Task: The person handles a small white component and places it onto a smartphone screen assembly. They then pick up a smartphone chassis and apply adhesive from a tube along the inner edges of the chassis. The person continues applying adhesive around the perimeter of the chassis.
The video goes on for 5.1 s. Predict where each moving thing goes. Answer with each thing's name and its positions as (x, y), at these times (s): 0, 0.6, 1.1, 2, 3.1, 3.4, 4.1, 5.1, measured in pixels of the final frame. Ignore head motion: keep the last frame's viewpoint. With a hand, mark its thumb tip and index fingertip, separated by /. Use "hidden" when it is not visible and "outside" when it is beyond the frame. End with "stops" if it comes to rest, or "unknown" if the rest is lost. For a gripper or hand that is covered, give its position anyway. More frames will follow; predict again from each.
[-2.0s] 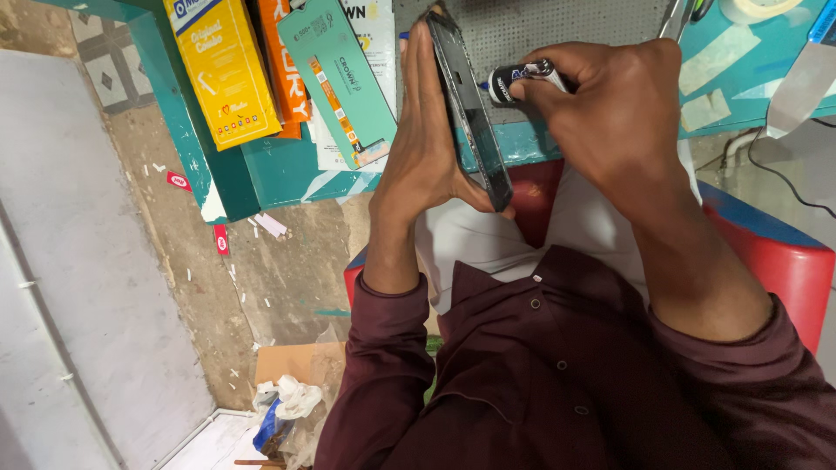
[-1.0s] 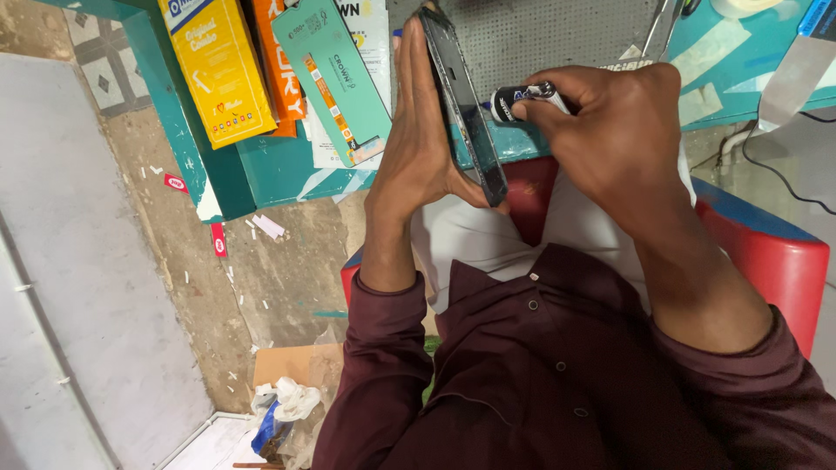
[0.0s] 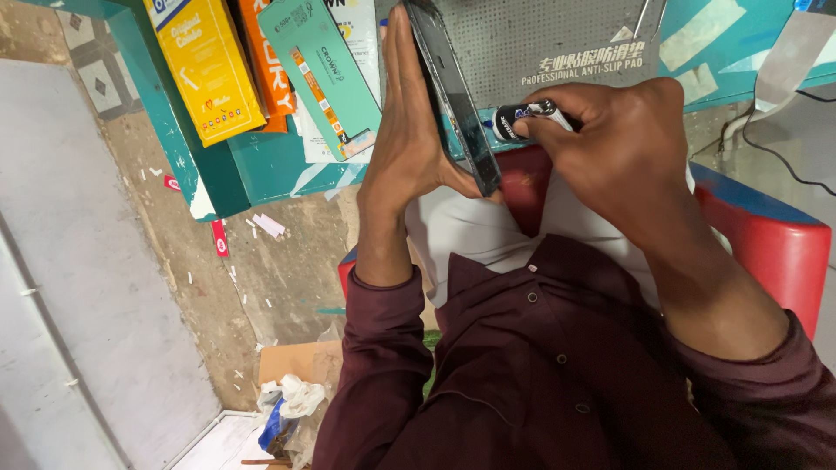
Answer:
black-edged smartphone chassis: (452, 91) (452, 89) (451, 92) (450, 92) (450, 91) (451, 91) (443, 93) (365, 165)
black adhesive tube with blue nozzle: (528, 119) (531, 129) (531, 134) (533, 143) (540, 163) (545, 166) (604, 157) (595, 150)
left hand: (500, 201)/(395, 27) (501, 203)/(392, 22) (500, 206)/(396, 26) (496, 205)/(396, 30) (498, 196)/(401, 28) (498, 195)/(401, 26) (507, 195)/(391, 30) (415, 286)/(235, 217)
right hand: (522, 116)/(529, 104) (531, 133)/(537, 117) (527, 134)/(536, 118) (529, 142)/(533, 131) (538, 162)/(541, 140) (543, 162)/(544, 146) (609, 169)/(610, 151) (603, 138)/(594, 118)

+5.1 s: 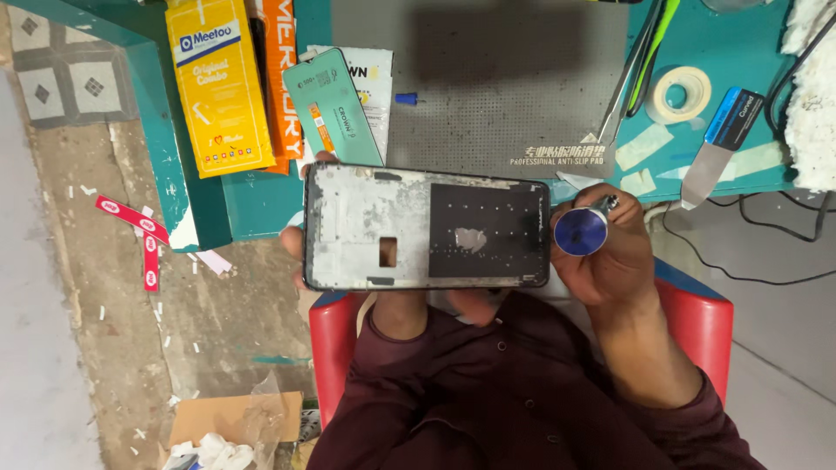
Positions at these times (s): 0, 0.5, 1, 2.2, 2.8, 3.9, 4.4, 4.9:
black-edged smartphone chassis: (426, 228) (389, 222) (375, 202) (424, 122) stops
black adhesive tube with blue nozzle: (584, 228) (534, 185) (513, 150) (494, 119) (490, 116) stops
left hand: (453, 336)/(312, 265) (254, 291)/(275, 152) (277, 273)/(311, 142) (449, 185)/(408, 125) (451, 186)/(414, 121) (458, 179)/(425, 122) (457, 180)/(421, 119) (458, 184)/(416, 122)
right hand: (591, 221)/(583, 204) (544, 181)/(538, 167) (527, 148)/(507, 142) (485, 118)/(494, 102) (482, 114)/(490, 100) (483, 116)/(488, 99) (485, 114)/(486, 104) (485, 119)/(485, 106)

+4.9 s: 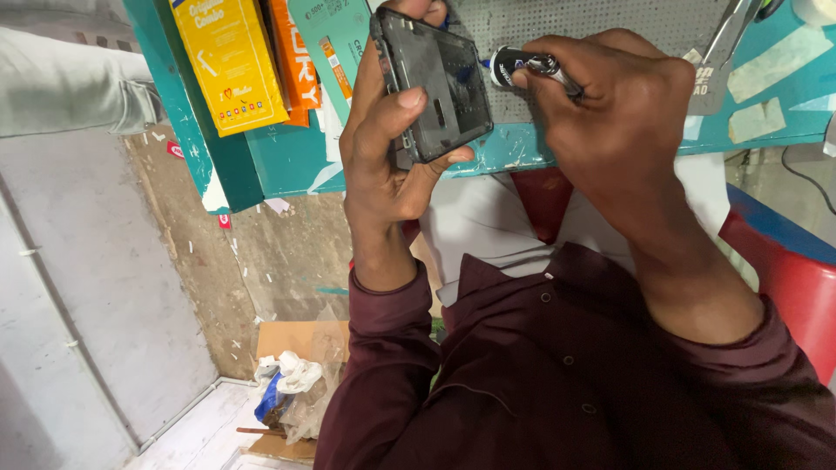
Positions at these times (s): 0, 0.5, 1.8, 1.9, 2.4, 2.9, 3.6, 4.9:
black-edged smartphone chassis: (435, 84) (435, 84) (424, 107) (425, 110) (421, 93) (420, 103) (417, 105) (424, 103)
black adhesive tube with blue nozzle: (528, 69) (530, 75) hidden hidden (556, 127) (549, 131) stops
left hand: (487, 162)/(422, 94) (485, 158)/(422, 93) (465, 175)/(397, 121) (465, 175)/(397, 121) (461, 168)/(391, 103) (378, 132)/(400, 22) (378, 133)/(397, 31) (386, 127)/(404, 24)
right hand: (529, 71)/(528, 54) (530, 75)/(531, 63) (606, 110)/(616, 90) (606, 122)/(615, 102) (548, 130)/(566, 104) (543, 132)/(560, 107) (536, 135)/(553, 108) (535, 127)/(556, 100)

